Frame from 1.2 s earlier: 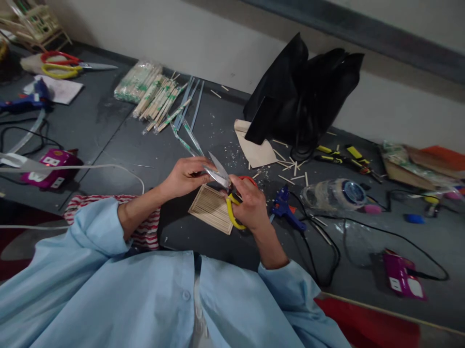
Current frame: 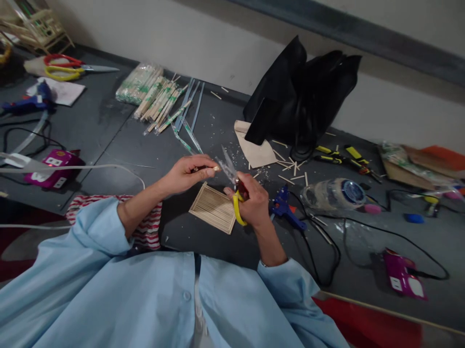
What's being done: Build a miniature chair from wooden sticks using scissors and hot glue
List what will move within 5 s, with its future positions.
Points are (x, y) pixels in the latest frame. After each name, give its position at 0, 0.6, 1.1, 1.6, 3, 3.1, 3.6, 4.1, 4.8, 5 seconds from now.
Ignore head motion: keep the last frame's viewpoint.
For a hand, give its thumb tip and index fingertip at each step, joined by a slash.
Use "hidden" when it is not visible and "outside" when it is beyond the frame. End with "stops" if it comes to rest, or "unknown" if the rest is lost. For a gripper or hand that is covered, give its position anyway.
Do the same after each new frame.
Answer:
scissors with red and yellow handles: (238, 186) (231, 188) (230, 187) (231, 186) (256, 182) stops
short wooden stick pieces: (215, 168) (206, 172) (208, 166) (207, 166) (192, 150) (193, 151) (198, 155) stops
left hand: (214, 173)/(218, 172) (213, 177)/(216, 175) (214, 174)/(212, 178) (212, 170)/(216, 173) (195, 147)/(193, 149) (196, 149)/(193, 150) (201, 154)/(198, 155) stops
right hand: (226, 188)/(230, 173) (223, 192)/(224, 176) (223, 189)/(224, 177) (223, 190)/(226, 175) (204, 188)/(209, 177) (204, 189)/(208, 180) (213, 196)/(211, 195) (202, 195)/(203, 191) stops

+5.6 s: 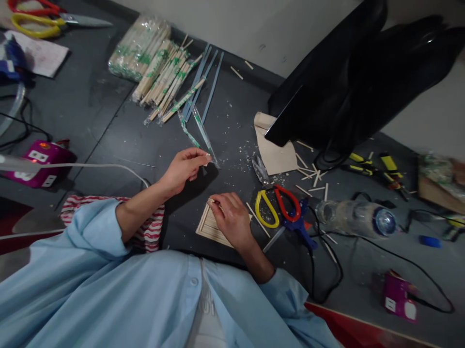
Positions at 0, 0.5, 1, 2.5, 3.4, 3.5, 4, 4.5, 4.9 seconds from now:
short wooden stick pieces: (208, 159) (210, 159) (205, 156) (214, 176) hidden hidden hidden hidden hidden
left hand: (213, 158)/(209, 160) (212, 160)/(211, 158) (205, 156)/(203, 154) (219, 177)/(218, 174) (224, 185)/(220, 184) (227, 196)/(224, 191) (215, 206)/(215, 204) (211, 207)/(208, 208) (212, 207)/(208, 209)
right hand: (209, 202)/(208, 201) (213, 202)/(212, 199) (229, 195)/(224, 195) (258, 225)/(257, 222) (253, 223)/(253, 219) stops

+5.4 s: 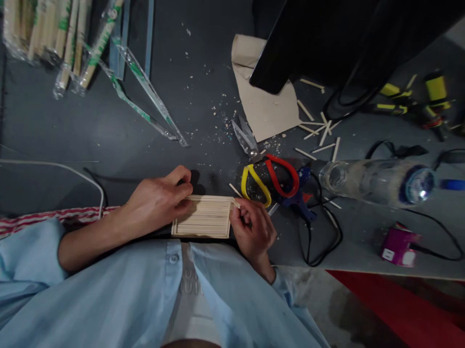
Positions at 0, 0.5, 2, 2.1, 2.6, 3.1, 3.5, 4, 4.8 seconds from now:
wooden stick chair seat: (203, 217) (203, 217) (181, 235) (181, 235) (181, 234) (181, 234) (181, 234) (179, 236) (181, 240)
left hand: (187, 196)/(183, 196) (186, 195)/(183, 194) (201, 217)/(211, 209) (201, 217)/(211, 210) (201, 217)/(211, 211) (201, 216)/(211, 211) (201, 216)/(210, 212) (196, 221)/(207, 214) (200, 227)/(211, 221)
right hand: (237, 203)/(234, 201) (228, 214)/(235, 214) (205, 215)/(208, 213) (206, 214)/(208, 212) (208, 211)/(206, 212) (208, 211)/(206, 212) (208, 211)/(206, 212) (207, 224)/(214, 222) (206, 226)/(207, 224)

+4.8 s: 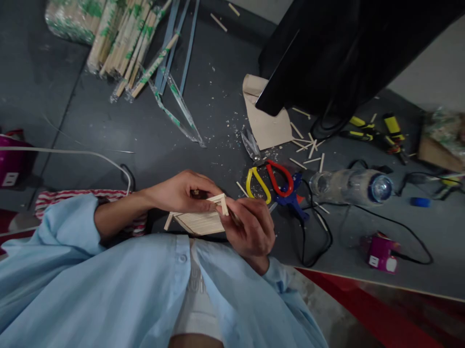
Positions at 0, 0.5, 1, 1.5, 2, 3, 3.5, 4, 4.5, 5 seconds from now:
wooden stick chair seat: (202, 217) (214, 207) (212, 207) (210, 208) (210, 208) (221, 196) (229, 185) (240, 187) (222, 202) (234, 161)
short wooden stick pieces: (195, 192) (193, 183) (195, 187) (196, 192) (194, 185) (190, 173) (186, 166) hidden hidden hidden
left hand: (219, 208)/(225, 206) (219, 196)/(227, 189) (220, 199)/(229, 189) (222, 201)/(230, 189) (223, 200)/(233, 189) (217, 180)/(223, 173) (211, 171)/(215, 161) (206, 172)/(215, 170) (218, 176)/(209, 193) (210, 157)/(208, 166)
right hand: (222, 208)/(226, 203) (225, 208)/(234, 203) (219, 198)/(229, 194) (224, 197)/(226, 194) (227, 194)/(225, 192) (246, 196)/(252, 187) (247, 184)/(249, 174) (262, 176)/(259, 164) (234, 183)/(228, 173) (290, 166)/(256, 156)

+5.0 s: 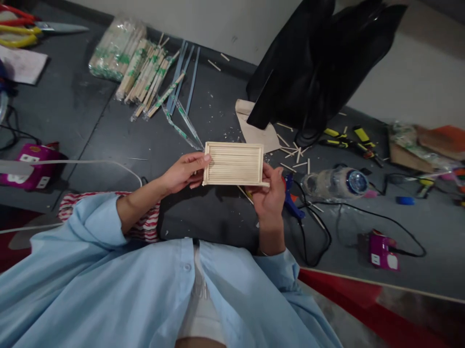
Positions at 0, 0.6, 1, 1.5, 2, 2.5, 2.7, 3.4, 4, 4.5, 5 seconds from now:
wooden stick chair seat: (233, 163) (227, 156) (224, 154) (226, 155) (224, 152) (216, 161) (216, 158) (209, 191) stops
left hand: (215, 157)/(212, 168) (211, 151)/(203, 161) (205, 148)/(198, 158) (207, 150)/(199, 159) (205, 146)/(204, 155) (204, 150)/(195, 157) (201, 148)/(193, 155) (197, 181)/(183, 184) (195, 176)/(186, 180) (197, 166)/(194, 167) (196, 172)/(193, 171)
right hand: (278, 165)/(251, 161) (265, 166)/(253, 164) (247, 175)/(247, 165) (246, 179)/(253, 163) (245, 173)/(250, 162) (268, 167)/(264, 170) (271, 167)/(265, 171) (235, 176)/(234, 177) (233, 180)/(231, 180) (270, 181)/(268, 179) (304, 192)/(303, 190)

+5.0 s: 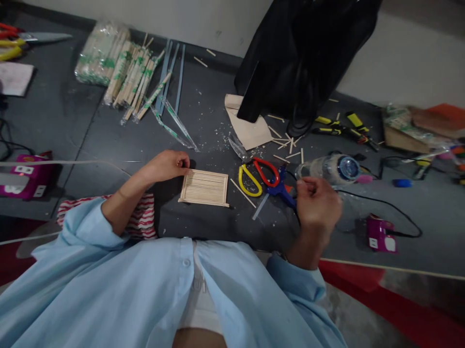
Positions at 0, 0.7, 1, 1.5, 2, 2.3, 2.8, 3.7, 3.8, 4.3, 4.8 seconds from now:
scissors with red and yellow handles: (251, 166) (251, 166) (251, 166) (246, 165) (231, 174) (220, 174) (218, 181) (232, 183) (226, 183) (221, 185) (222, 185)
short wooden stick pieces: hidden (186, 152) (192, 153) (194, 153) (193, 153) (192, 151) (190, 159) (195, 158) (195, 160) (192, 161) (192, 162)
left hand: (189, 170)/(187, 170) (188, 157)/(193, 145) (197, 155)/(199, 145) (198, 158)/(205, 147) (199, 154)/(201, 150) (199, 158)/(198, 146) (201, 170)/(198, 162) (199, 164)/(199, 156) (199, 166)/(198, 158) (200, 174)/(198, 162) (199, 171)/(198, 163)
right hand: (298, 181)/(296, 180) (279, 195)/(285, 180) (271, 185)/(272, 169) (250, 177)/(257, 158) (227, 183)/(231, 166) (223, 182)/(220, 164) (214, 185)/(215, 173) (224, 177)/(231, 162) (218, 180)/(223, 165) (218, 184)/(216, 171) (218, 182)/(217, 173)

